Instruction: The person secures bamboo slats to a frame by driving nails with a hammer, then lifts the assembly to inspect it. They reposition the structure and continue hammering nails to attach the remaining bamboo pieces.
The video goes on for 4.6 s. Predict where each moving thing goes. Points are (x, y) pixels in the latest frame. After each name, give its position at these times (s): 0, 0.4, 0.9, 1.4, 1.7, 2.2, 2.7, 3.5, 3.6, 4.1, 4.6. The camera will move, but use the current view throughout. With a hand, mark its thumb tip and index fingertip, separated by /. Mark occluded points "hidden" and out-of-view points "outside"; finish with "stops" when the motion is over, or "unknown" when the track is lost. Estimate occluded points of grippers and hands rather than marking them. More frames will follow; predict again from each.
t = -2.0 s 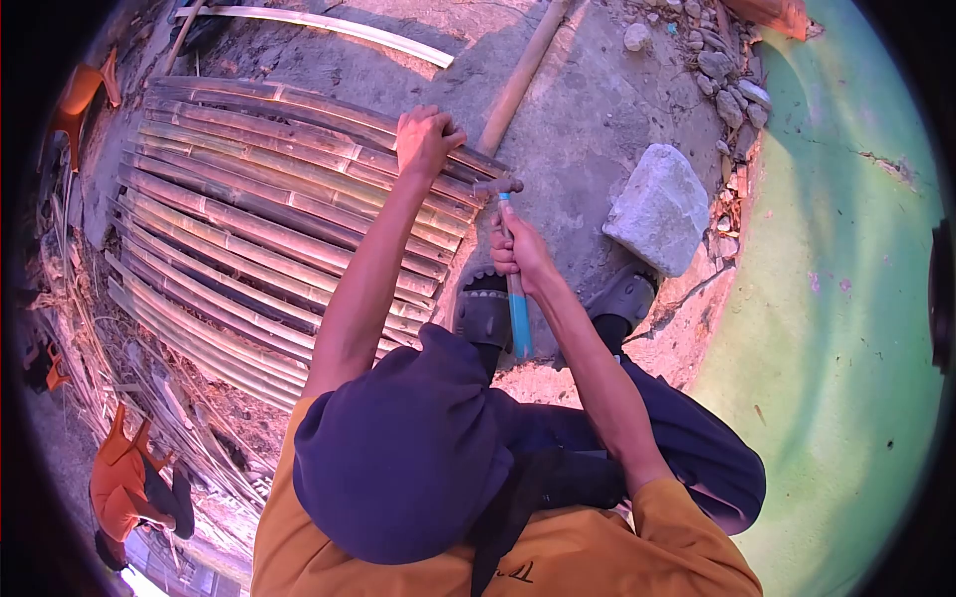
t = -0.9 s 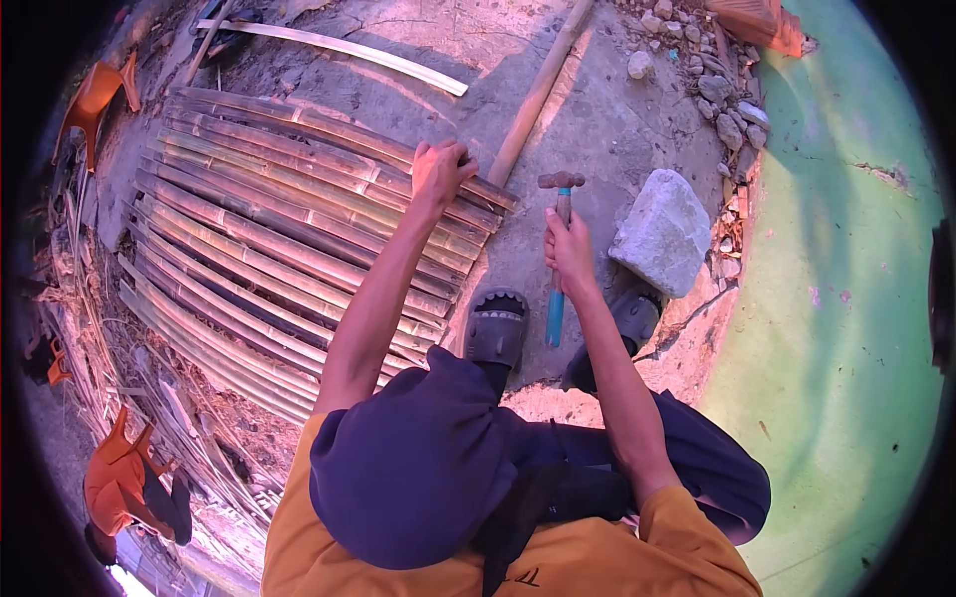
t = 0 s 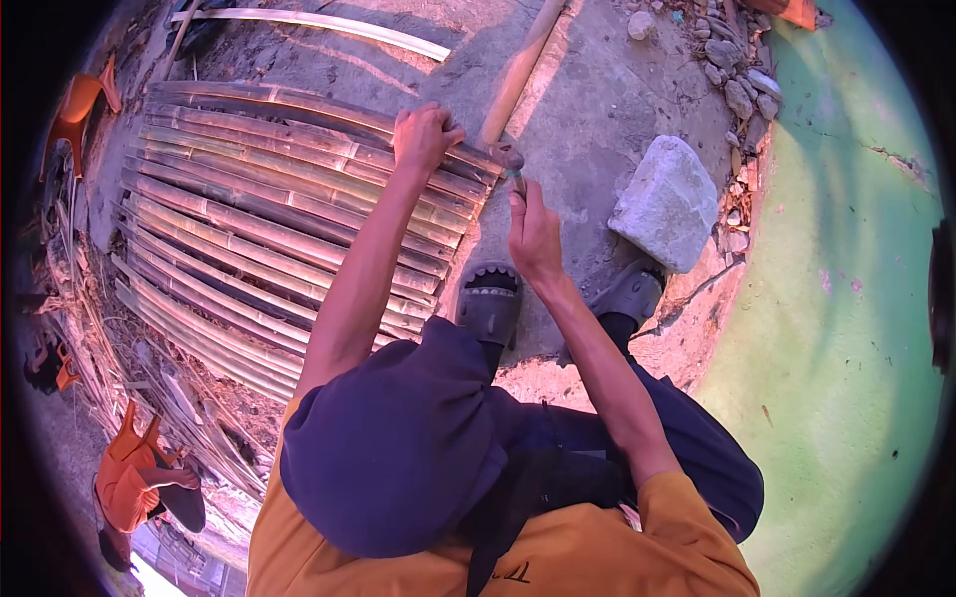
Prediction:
hammer with teal handle: (520, 191) (516, 189) (553, 182) (574, 208) (558, 191) (570, 204) (543, 233) (516, 212) (531, 205) (535, 200) (691, 157)
left hand: (460, 126)/(444, 126) (459, 126)/(441, 128) (461, 127)/(442, 127) (460, 127)/(443, 127) (459, 125)/(442, 127) (456, 126)/(442, 129) (457, 125)/(442, 127) (464, 121)/(450, 119) (458, 125)/(446, 124) (456, 119)/(443, 122) (488, 170)/(462, 131)
right hand: (514, 189)/(518, 179) (508, 189)/(514, 188) (527, 182)/(534, 180) (546, 200)/(551, 193) (531, 181)/(541, 180) (562, 172)/(555, 181) (544, 187)/(535, 197) (501, 182)/(511, 183) (512, 162)/(521, 170) (505, 176)/(513, 182) (666, 101)/(673, 117)

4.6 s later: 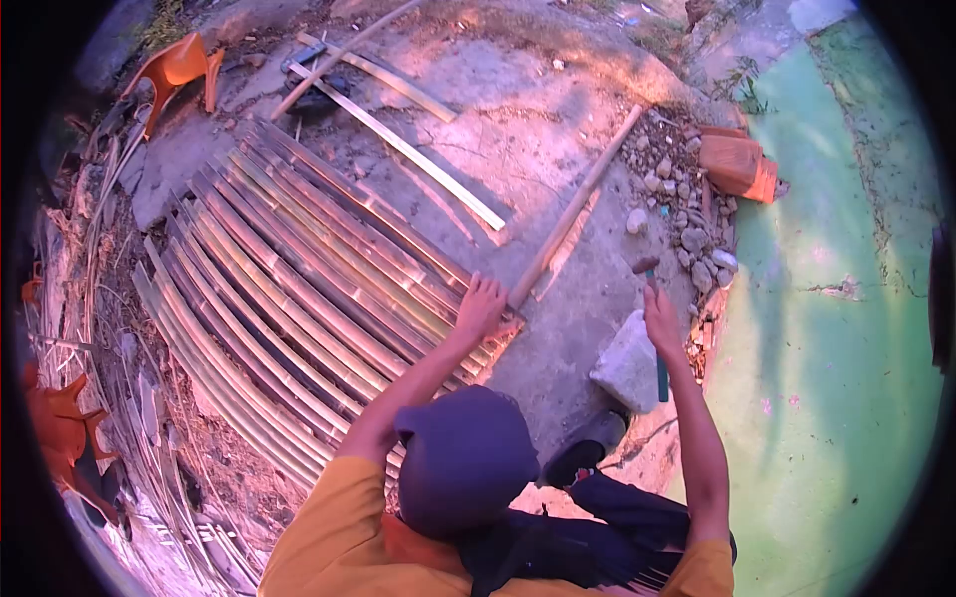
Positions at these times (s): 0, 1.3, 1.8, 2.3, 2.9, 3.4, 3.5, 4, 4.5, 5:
hammer with teal handle: (657, 322) (581, 343) (590, 342) (621, 288) (632, 299) stops
bamboo slat panel with crossbars: (306, 291) (306, 291) (306, 291) (306, 291) (309, 297) (315, 295) (313, 300) (278, 308) (229, 275) (152, 206)
left hand: (514, 321)/(501, 287) (514, 321)/(506, 298) (304, 493)/(297, 526) (345, 508)/(352, 490) (337, 501)/(337, 483) (332, 522)/(326, 501) (338, 529)/(329, 511) (307, 596)/(293, 567) outside unknown
right hand: (645, 284)/(648, 295) (574, 343)/(578, 334) (577, 342)/(576, 326) (627, 291)/(616, 277) (529, 284)/(526, 286) (527, 281)/(528, 282) (532, 280)/(534, 277) (574, 253)/(572, 245) (639, 151)/(627, 127) outside

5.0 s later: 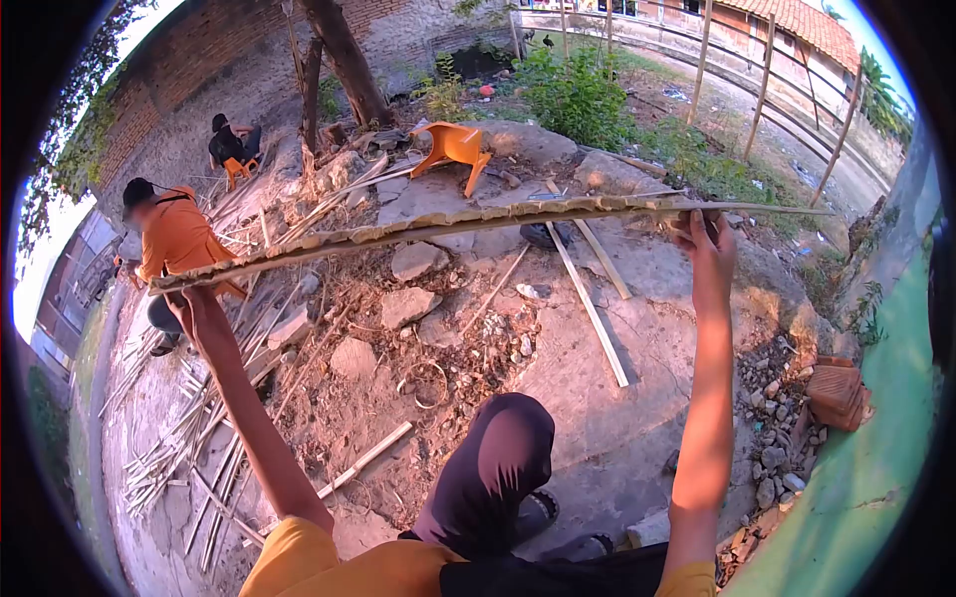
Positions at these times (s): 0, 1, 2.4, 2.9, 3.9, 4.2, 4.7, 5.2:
bamboo slat panel with crossbars: (426, 224) (437, 300) (460, 351) stops
left hand: (186, 288)/(173, 269) (184, 425)/(213, 371) (445, 399)/(412, 378) (441, 397)/(413, 378) (487, 375)/(479, 340) (518, 358)/(513, 324) stops
right hand: (697, 207)/(692, 206) (697, 297)/(696, 290) (651, 456)/(656, 438) (661, 485)/(662, 468) (685, 487)/(691, 472) (686, 504)/(691, 491) (698, 503)/(707, 489) (679, 547)/(693, 534)

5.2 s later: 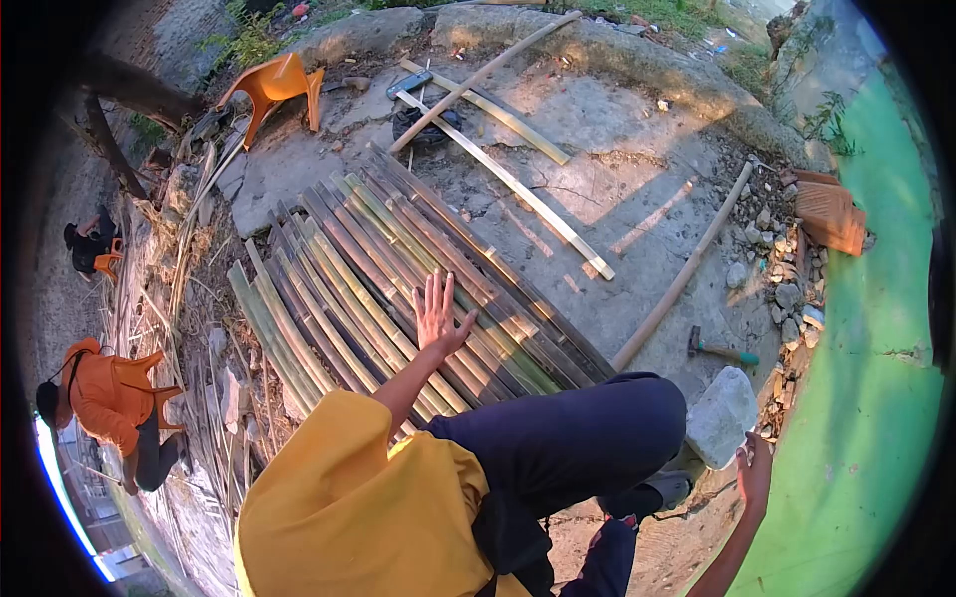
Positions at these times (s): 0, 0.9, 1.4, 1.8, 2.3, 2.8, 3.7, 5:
left hand: (475, 307)/(450, 268) (397, 337)/(372, 305) unknown
right hand: (742, 449)/(750, 430) (731, 506)/(740, 492) (735, 506)/(744, 491) (720, 515)/(726, 502) (716, 512)/(728, 498) (728, 495)/(737, 480) (722, 515)/(735, 500) (713, 562)/(725, 552)

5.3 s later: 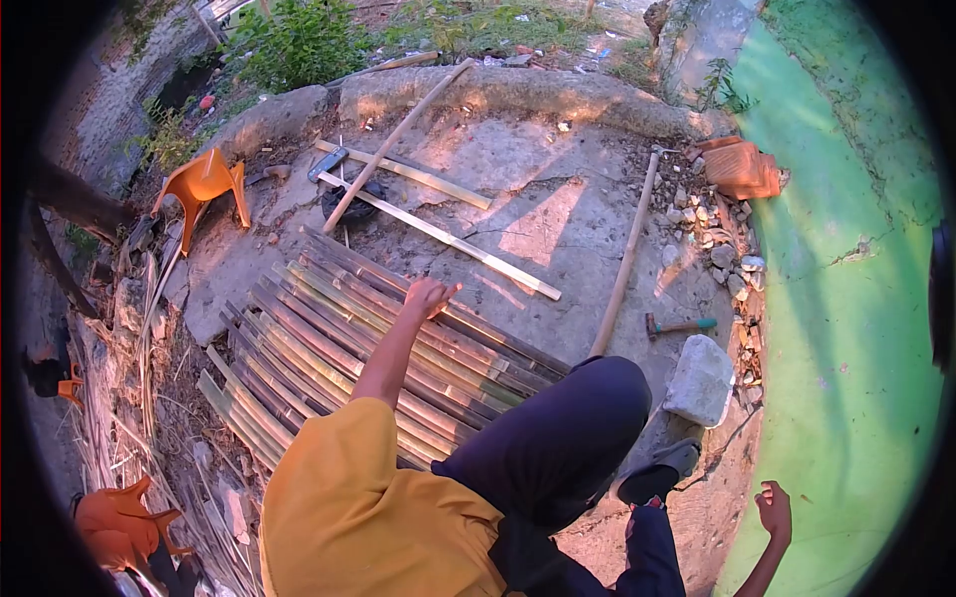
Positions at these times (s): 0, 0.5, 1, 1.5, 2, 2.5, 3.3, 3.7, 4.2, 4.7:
left hand: (457, 290)/(442, 296) (455, 291)/(448, 275) (456, 371)/(438, 341) (456, 370)/(436, 340) (528, 387)/(502, 358) (538, 386)/(500, 362) (538, 387)/(497, 362) (539, 387)/(505, 358) (537, 374)/(504, 341) (535, 367)/(514, 332)
right hand: (756, 495)/(763, 482) (756, 500)/(763, 487) (738, 336)/(737, 319) (658, 322)/(652, 313) (522, 361)/(525, 351) (521, 355)/(524, 354) (516, 351)/(524, 339) (520, 350)/(524, 347) (518, 355)/(521, 353) (527, 345)/(524, 342)

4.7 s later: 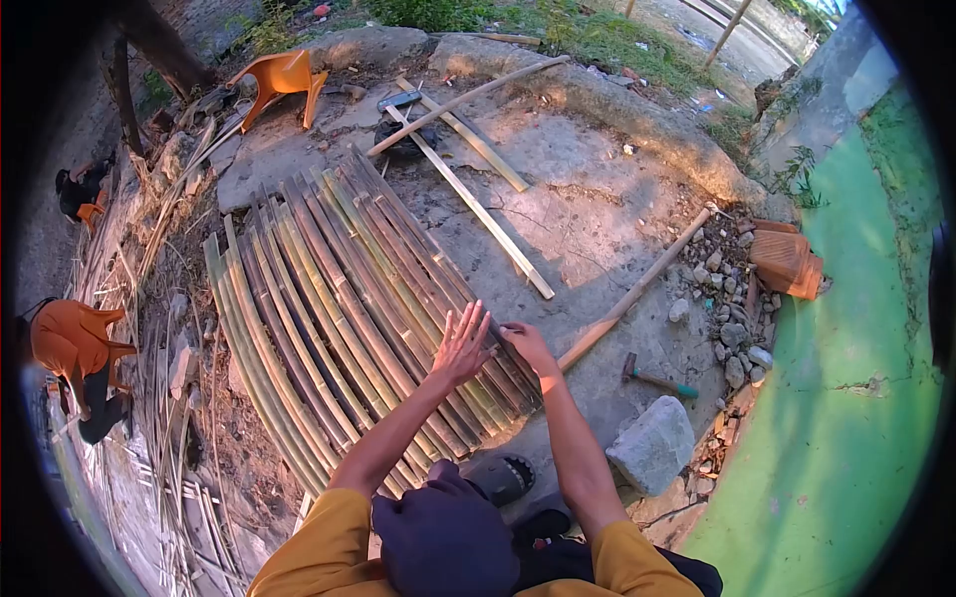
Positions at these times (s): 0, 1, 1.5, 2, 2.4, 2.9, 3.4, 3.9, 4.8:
left hand: (495, 350)/(488, 306) (499, 308)/(480, 313) (409, 337)/(381, 310) (343, 379)/(312, 360) (300, 415)/(269, 419) (272, 417)/(284, 430) (276, 414)/(274, 425) (465, 380)/(445, 340) (463, 381)/(444, 340)
right hand: (498, 327)/(499, 324) (540, 394)/(547, 375) (508, 388)/(539, 364) (508, 383)/(536, 359) (506, 384)/(535, 359) (515, 381)/(534, 361) (536, 377)/(541, 364) (629, 359)/(633, 345) (546, 296)/(550, 289)

